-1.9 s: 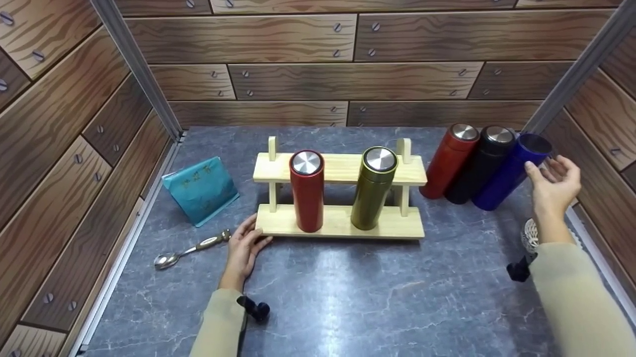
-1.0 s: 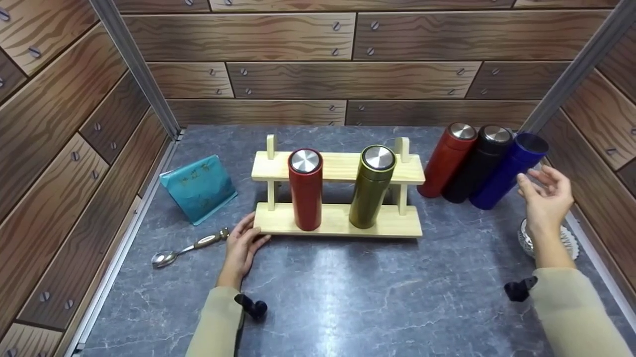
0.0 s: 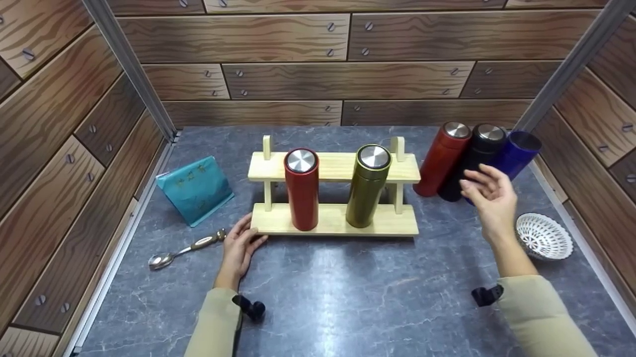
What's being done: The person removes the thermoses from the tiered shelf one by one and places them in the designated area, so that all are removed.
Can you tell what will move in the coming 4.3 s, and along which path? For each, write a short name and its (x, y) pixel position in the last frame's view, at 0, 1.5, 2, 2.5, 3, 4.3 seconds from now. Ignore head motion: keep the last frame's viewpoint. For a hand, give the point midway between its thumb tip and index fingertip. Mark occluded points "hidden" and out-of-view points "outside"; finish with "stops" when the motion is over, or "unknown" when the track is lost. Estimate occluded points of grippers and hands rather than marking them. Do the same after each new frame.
olive-gold thermos: (368, 185) (368, 185) (368, 185) (368, 186) (371, 188) (426, 201)
right hand: (475, 180) (406, 189) (393, 180) (384, 172) (384, 176) (446, 185)

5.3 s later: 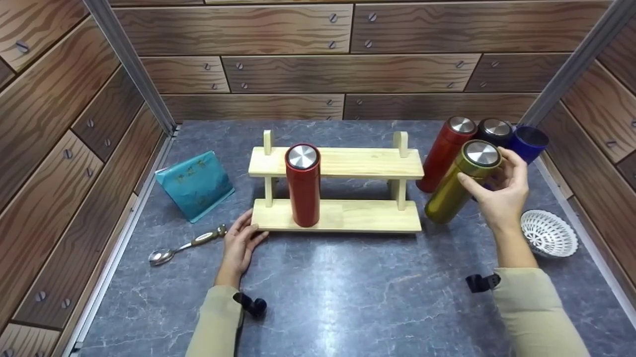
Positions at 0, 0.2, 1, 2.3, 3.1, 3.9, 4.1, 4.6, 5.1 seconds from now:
olive-gold thermos: (461, 181) (457, 183) (447, 183) stops
right hand: (484, 169) (480, 170) (468, 169) (477, 183) (473, 196) (453, 195) (444, 193) (416, 193) (389, 191)

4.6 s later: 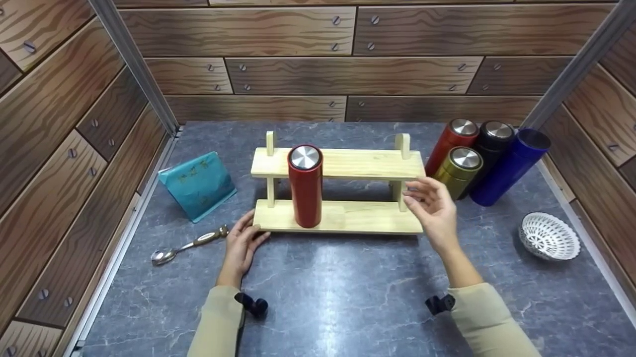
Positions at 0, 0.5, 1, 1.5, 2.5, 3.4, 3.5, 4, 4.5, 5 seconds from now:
red thermos: (306, 186) (306, 186) (306, 186) (306, 186) (305, 187) (312, 194) (316, 196) (332, 199) (352, 203) (375, 205)
right hand: (418, 194) (391, 192) (376, 185) (354, 178) (320, 172) (324, 178) (327, 179) (346, 182) (369, 185) (392, 188)

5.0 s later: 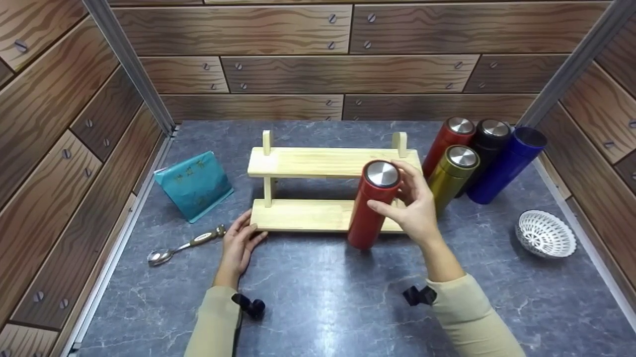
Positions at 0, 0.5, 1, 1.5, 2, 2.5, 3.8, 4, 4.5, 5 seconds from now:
red thermos: (373, 204) (388, 207) (408, 208) (432, 209) (456, 210) (475, 208) (481, 193) stops
right hand: (389, 187) (407, 191) (429, 192) (457, 194) (483, 196) (502, 196) (505, 178) stops

